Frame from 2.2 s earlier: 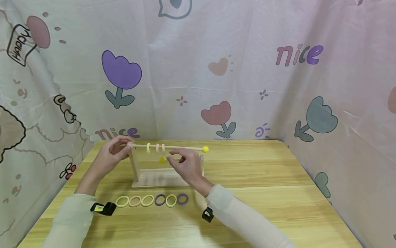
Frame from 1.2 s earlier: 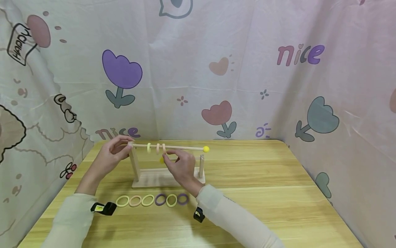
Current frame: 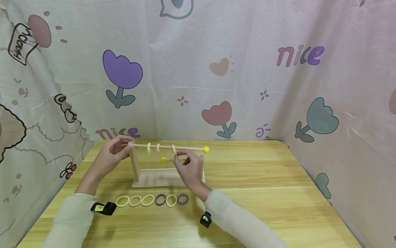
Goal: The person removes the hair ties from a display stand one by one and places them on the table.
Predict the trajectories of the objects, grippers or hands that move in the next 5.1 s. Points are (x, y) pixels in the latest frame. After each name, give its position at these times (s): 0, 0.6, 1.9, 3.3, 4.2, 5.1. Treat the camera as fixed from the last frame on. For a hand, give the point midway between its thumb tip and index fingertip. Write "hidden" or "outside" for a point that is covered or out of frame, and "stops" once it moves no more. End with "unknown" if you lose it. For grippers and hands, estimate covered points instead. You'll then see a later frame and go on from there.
peach hair tie: (174, 150) (186, 150) (204, 150) (213, 149) (206, 166) (201, 174)
right hand: (171, 155) (183, 156) (202, 155) (210, 153) (206, 171) (199, 179)

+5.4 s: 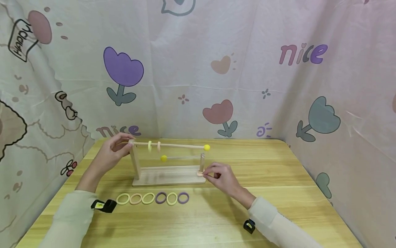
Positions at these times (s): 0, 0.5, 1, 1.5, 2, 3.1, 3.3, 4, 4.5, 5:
peach hair tie: (201, 174) (200, 176) (197, 183) (197, 193) (195, 195) stops
right hand: (200, 178) (198, 180) (196, 187) (195, 195) (193, 199) (191, 203) (190, 204) (186, 186) (171, 167) (161, 159)

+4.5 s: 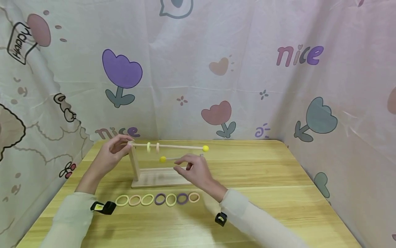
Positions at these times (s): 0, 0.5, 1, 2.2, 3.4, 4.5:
peach hair tie: (158, 147) (158, 147) (158, 147) (160, 150) (173, 149) (190, 150)
right hand: (170, 167) (160, 160) (154, 155) (155, 157) (169, 156) (187, 156)

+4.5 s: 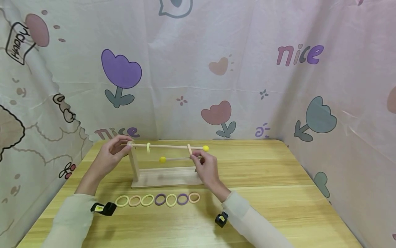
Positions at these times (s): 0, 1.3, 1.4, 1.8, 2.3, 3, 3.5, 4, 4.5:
peach hair tie: (190, 150) (206, 149) (207, 149) (211, 148) (214, 152) (212, 164) (212, 170) (210, 175) (209, 180)
right hand: (187, 157) (204, 155) (205, 155) (208, 154) (212, 158) (211, 170) (211, 176) (211, 181) (210, 185)

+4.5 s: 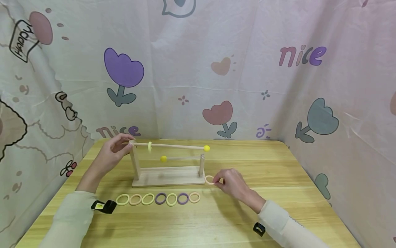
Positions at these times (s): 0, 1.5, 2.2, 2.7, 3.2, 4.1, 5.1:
peach hair tie: (210, 180) (208, 195) stops
right hand: (211, 185) (207, 201) (205, 202) (204, 203) (202, 197) (181, 169) (166, 162)

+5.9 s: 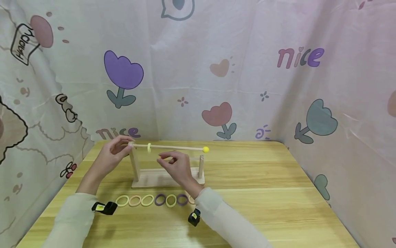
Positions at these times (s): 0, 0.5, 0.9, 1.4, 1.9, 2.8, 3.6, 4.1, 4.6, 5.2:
yellow hair tie: (149, 148) (149, 148) (149, 148) (148, 149) (147, 149) (153, 150) (161, 150) (168, 149) (174, 148) (180, 149)
right hand: (153, 159) (149, 157) (145, 156) (142, 155) (139, 155) (148, 156) (156, 156) (163, 155) (170, 155) (176, 155)

